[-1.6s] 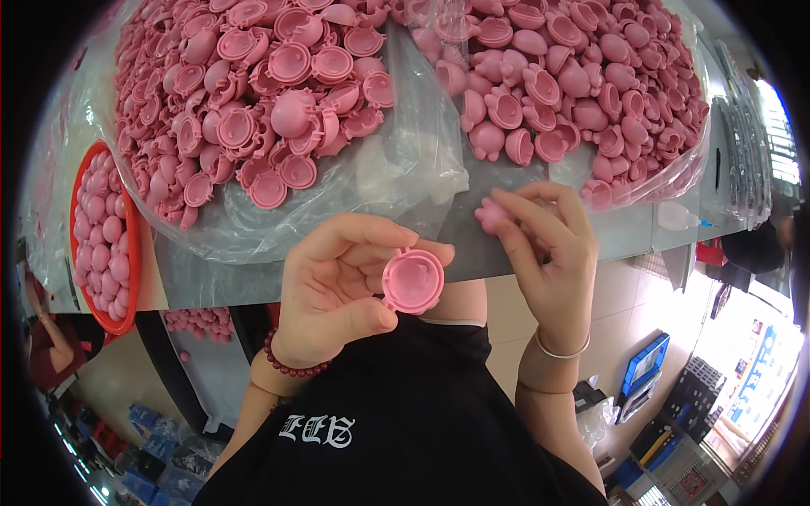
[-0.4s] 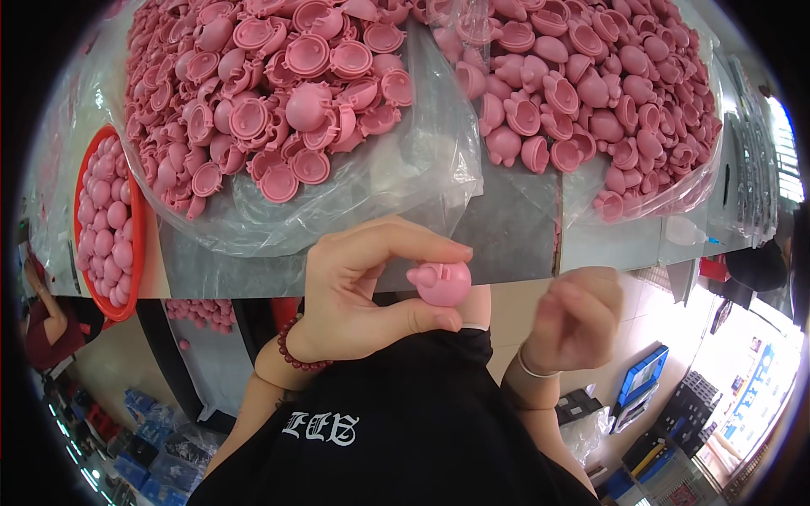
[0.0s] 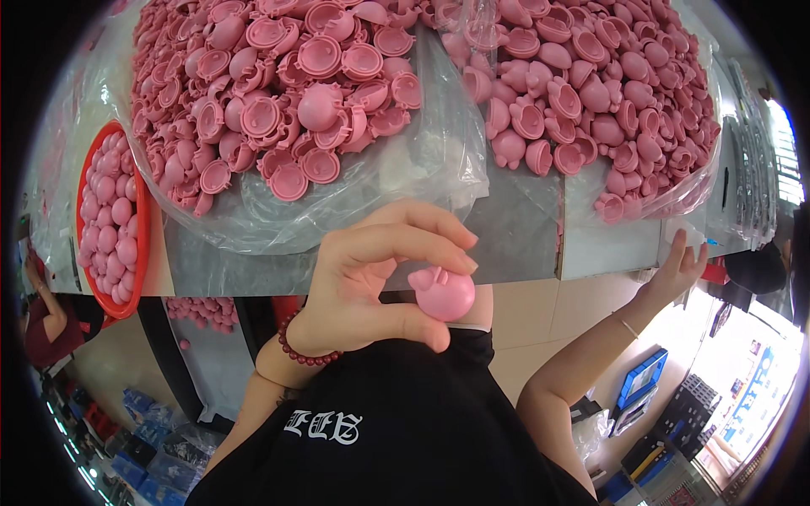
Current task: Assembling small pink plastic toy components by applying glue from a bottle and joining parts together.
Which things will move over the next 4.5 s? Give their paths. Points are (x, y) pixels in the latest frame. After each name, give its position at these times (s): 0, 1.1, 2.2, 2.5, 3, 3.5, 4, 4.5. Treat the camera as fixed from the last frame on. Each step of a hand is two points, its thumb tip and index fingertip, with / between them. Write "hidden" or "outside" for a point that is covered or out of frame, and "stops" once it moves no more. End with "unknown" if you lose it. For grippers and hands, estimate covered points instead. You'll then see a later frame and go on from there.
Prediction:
clear glue bottle with blue nozzle: (685, 235) (490, 213) (521, 285) (471, 294) (485, 222) (500, 210) (523, 245) hidden
white tissue: hidden hidden (458, 294) (417, 304) (447, 212) (481, 199) stops
pink rimmed toy half-shell: (442, 287) (336, 296) (424, 295) (373, 281) (269, 248) hidden hidden hidden
pink domed toy half with ears: (445, 297) (336, 303) (425, 301) (374, 286) (271, 255) hidden hidden hidden
left hand: (451, 340)/(461, 261) (344, 368)/(353, 276) (439, 323)/(433, 265) (438, 284)/(443, 246) (298, 280)/(253, 217) (112, 199)/(102, 179) (220, 197)/(201, 205) (389, 267)/(367, 208)
right hand: (690, 238)/(699, 240) (504, 212)/(479, 203) (587, 305)/(502, 266) (510, 320)/(461, 273) (503, 208)/(484, 193) (542, 205)/(504, 189) (572, 245)/(524, 178) (455, 309)/(412, 228)

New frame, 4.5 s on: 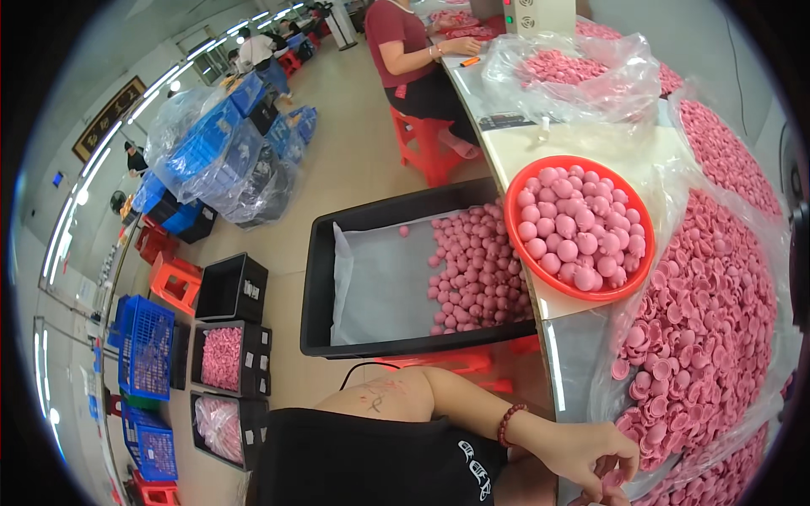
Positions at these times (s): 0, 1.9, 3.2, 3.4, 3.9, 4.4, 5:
pink rimmed toy half-shell: (613, 479) outside outside outside outside outside outside
left hand: (598, 493)/(623, 476) outside outside/(597, 504) outside outside/(601, 496) outside/(610, 497) outside/(603, 496)
right hand: outside/(617, 497) outside outside outside outside unknown

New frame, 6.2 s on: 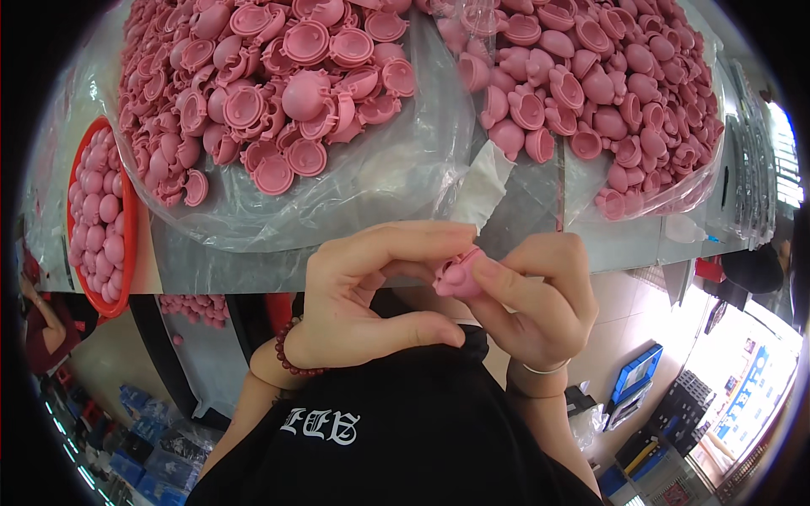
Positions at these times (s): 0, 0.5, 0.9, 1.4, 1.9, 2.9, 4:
clear glue bottle with blue nozzle: (685, 229) (685, 229) (685, 229) (572, 232) (589, 240) (534, 289) (561, 362)
pink rimmed toy half-shell: (456, 269) (444, 243) (439, 269) (396, 289) hidden hidden hidden
pink domed toy half with ears: (463, 280) (448, 252) (443, 280) (395, 296) hidden hidden hidden
pink rimmed toy half-shell: (195, 187) (195, 187) (195, 187) (195, 187) (195, 187) (443, 292) (452, 271)
left hand: (457, 330)/(457, 244) (454, 273)/(448, 219) (452, 327)/(441, 231) (389, 370)/(413, 256) (76, 208)/(68, 201) (446, 328)/(454, 255) (448, 308)/(447, 216)
right hand: (469, 282)/(486, 272) (644, 284)/(658, 278) (686, 222)/(697, 226) (594, 254)/(570, 200) (595, 249)/(569, 200) (536, 331)/(500, 259) (547, 450)/(543, 307)

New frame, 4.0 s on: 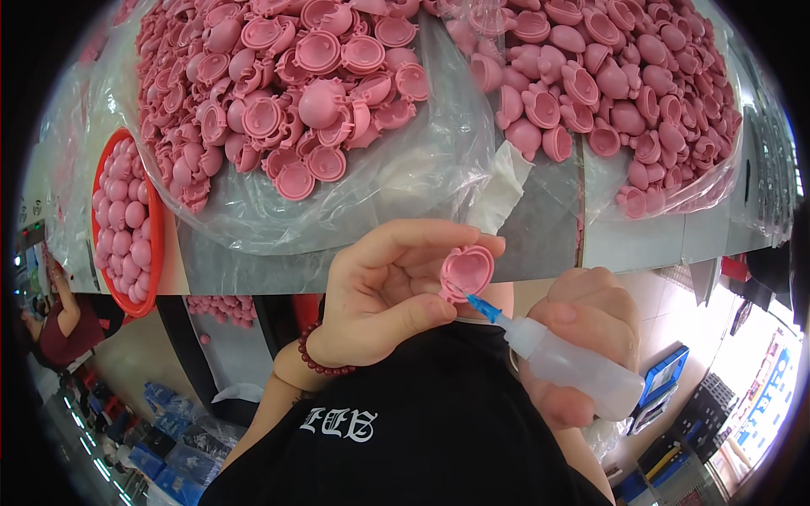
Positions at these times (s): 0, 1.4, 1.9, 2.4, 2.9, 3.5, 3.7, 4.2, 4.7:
clear glue bottle with blue nozzle: (570, 367) (583, 380) (704, 226) stops
pink rimmed toy half-shell: (466, 273) (456, 277) (434, 282) (423, 299) (458, 267) (478, 273) (488, 271) (488, 274) (502, 294)
pink domed toy half with ears: hidden hidden (600, 137) (609, 155) (536, 230) (486, 286) (495, 282) (485, 284) (493, 304)
left hand: (461, 310)/(462, 219) (439, 320)/(450, 233) (391, 302)/(437, 220) (392, 337)/(420, 240) (449, 309)/(457, 225) (471, 310)/(480, 244) (486, 312)/(487, 228) (481, 300)/(493, 243) (479, 323)/(482, 273)
right hand: (555, 455)/(554, 310) (590, 442)/(599, 328) (703, 226)/(723, 234) (586, 166)/(606, 143) (532, 255)/(554, 219) (484, 297)/(505, 258) (477, 283)/(511, 245) (481, 301)/(502, 258) (514, 316)/(507, 274)

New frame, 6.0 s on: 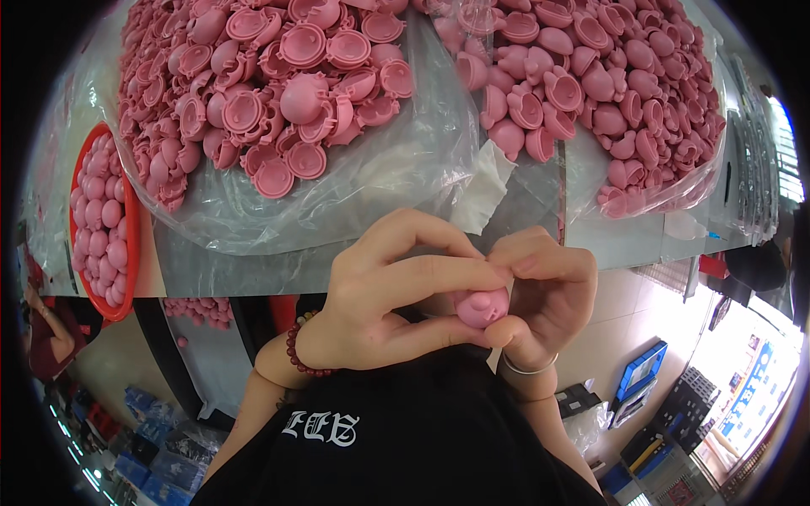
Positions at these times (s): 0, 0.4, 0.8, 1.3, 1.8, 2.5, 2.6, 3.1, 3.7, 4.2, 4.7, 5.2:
red plastic bowl: (103, 223) (103, 223) (103, 223) (103, 223) (103, 223) (103, 223) (103, 223) (103, 223) (103, 223) (103, 223) (85, 296) (104, 363)
white tissue: (482, 187) (482, 187) (467, 197) (463, 283) (495, 261) (485, 298) (481, 292) (460, 186) (439, 187) (439, 187) hidden hidden
pink rimmed toy half-shell: (482, 302) (450, 287) (447, 291) (440, 275) (449, 296) (445, 294) (433, 292) (411, 329) hidden hidden hidden hidden
pink domed toy half with ears: (482, 310) (450, 294) (447, 298) (440, 281) (449, 302) (445, 301) (433, 299) (413, 334) hidden hidden hidden hidden
left hand: (481, 336)/(490, 270) (461, 360)/(451, 245) (457, 373)/(454, 256) (457, 307)/(445, 246) (461, 349)/(448, 264) (459, 331)/(445, 267) (457, 361)/(438, 263) (428, 381)/(426, 321) (108, 210)/(97, 187) (91, 244)/(67, 221) (118, 278)/(111, 284) (137, 332)/(120, 315)
right hand: (484, 350)/(528, 261) (537, 251)/(554, 218) (485, 223)/(487, 187) (458, 295)/(460, 282) (497, 278)/(499, 260) (482, 304)/(486, 305) (478, 295)/(487, 298) (475, 212)/(469, 199) (498, 226)/(501, 206) (505, 212)/(507, 193) (549, 134)/(552, 137) (521, 173)/(506, 189)

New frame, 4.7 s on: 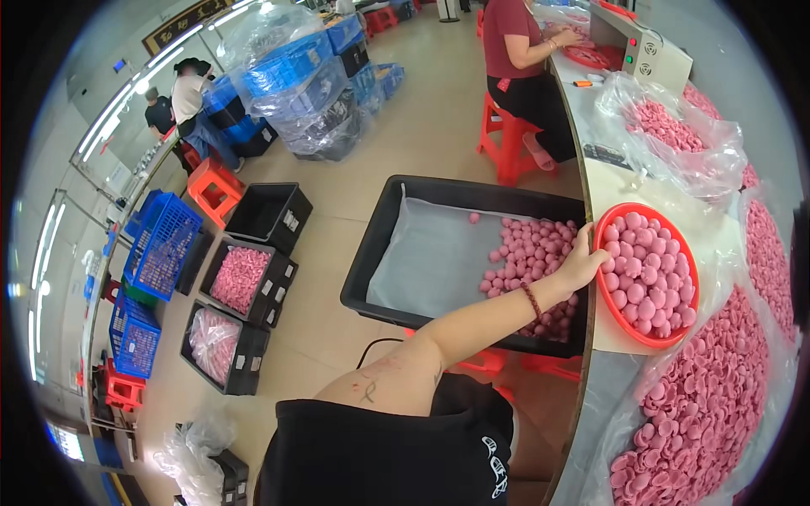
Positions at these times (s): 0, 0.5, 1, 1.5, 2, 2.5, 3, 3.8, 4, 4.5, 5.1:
red plastic bowl: (645, 275) (620, 275) (507, 225) (462, 246) (495, 234) (533, 253) (529, 278) (473, 206) (473, 164) (627, 268) (675, 354)
left hand: (605, 252)/(594, 223) (574, 265)/(580, 233) (457, 243)/(463, 205) (429, 248)/(427, 217) (487, 222)/(491, 186) (543, 270)/(559, 230) (555, 305)/(574, 290) (456, 194)/(455, 158) (445, 172)/(433, 136) (579, 233)/(587, 221) (655, 441)/(676, 440)

